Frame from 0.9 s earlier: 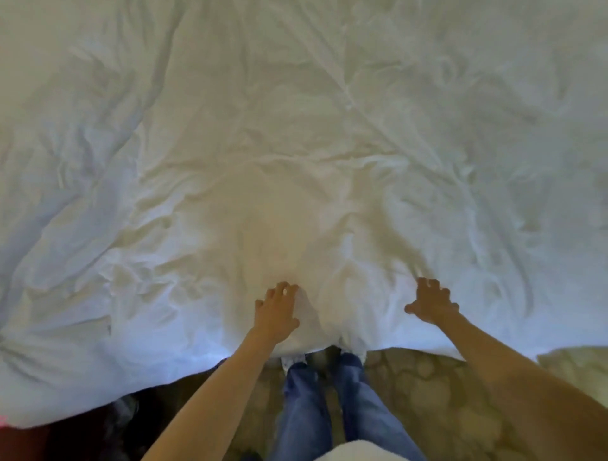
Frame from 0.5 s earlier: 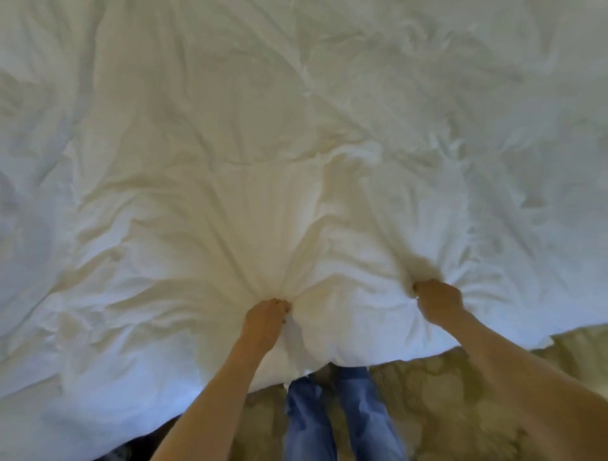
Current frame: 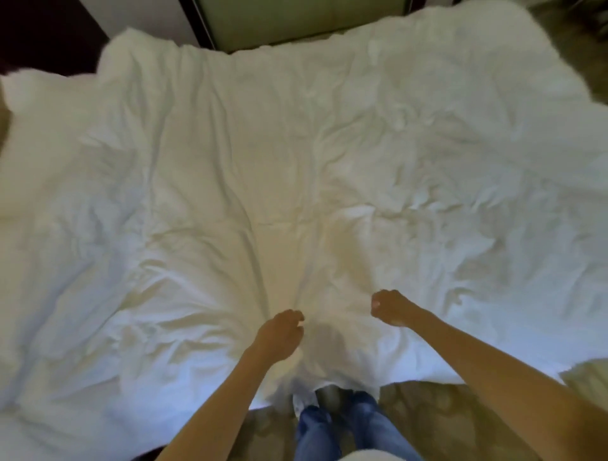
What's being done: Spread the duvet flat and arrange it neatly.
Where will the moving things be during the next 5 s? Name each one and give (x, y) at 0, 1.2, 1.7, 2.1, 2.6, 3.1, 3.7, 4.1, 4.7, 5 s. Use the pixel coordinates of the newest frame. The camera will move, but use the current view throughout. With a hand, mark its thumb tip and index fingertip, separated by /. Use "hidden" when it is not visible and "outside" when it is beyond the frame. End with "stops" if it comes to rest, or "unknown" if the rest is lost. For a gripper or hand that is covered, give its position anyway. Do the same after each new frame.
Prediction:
white duvet: (309, 195) (309, 195) (440, 182) (538, 187) (489, 169) (478, 138) (458, 136) (478, 138) (523, 132) (490, 133)
left hand: (298, 323)/(300, 312) (575, 322)/(566, 308) outside outside outside outside/(605, 266) (594, 282)/(592, 258) outside outside outside
right hand: (377, 308)/(378, 310) outside outside outside outside outside outside outside outside outside

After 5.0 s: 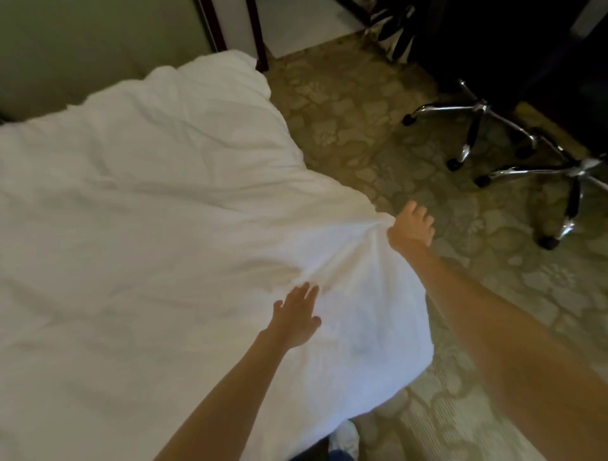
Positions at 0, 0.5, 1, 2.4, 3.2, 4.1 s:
white duvet: (38, 257) (16, 311) stops
left hand: (316, 313)/(315, 281) (197, 288)/(210, 286) outside (275, 302)/(288, 293) (356, 158)/(353, 159) (284, 106)/(263, 117)
right hand: (398, 226)/(415, 203) (303, 223)/(299, 223) (44, 338)/(42, 348) (384, 261)/(382, 273) (422, 95)/(419, 100) (302, 45)/(300, 49)

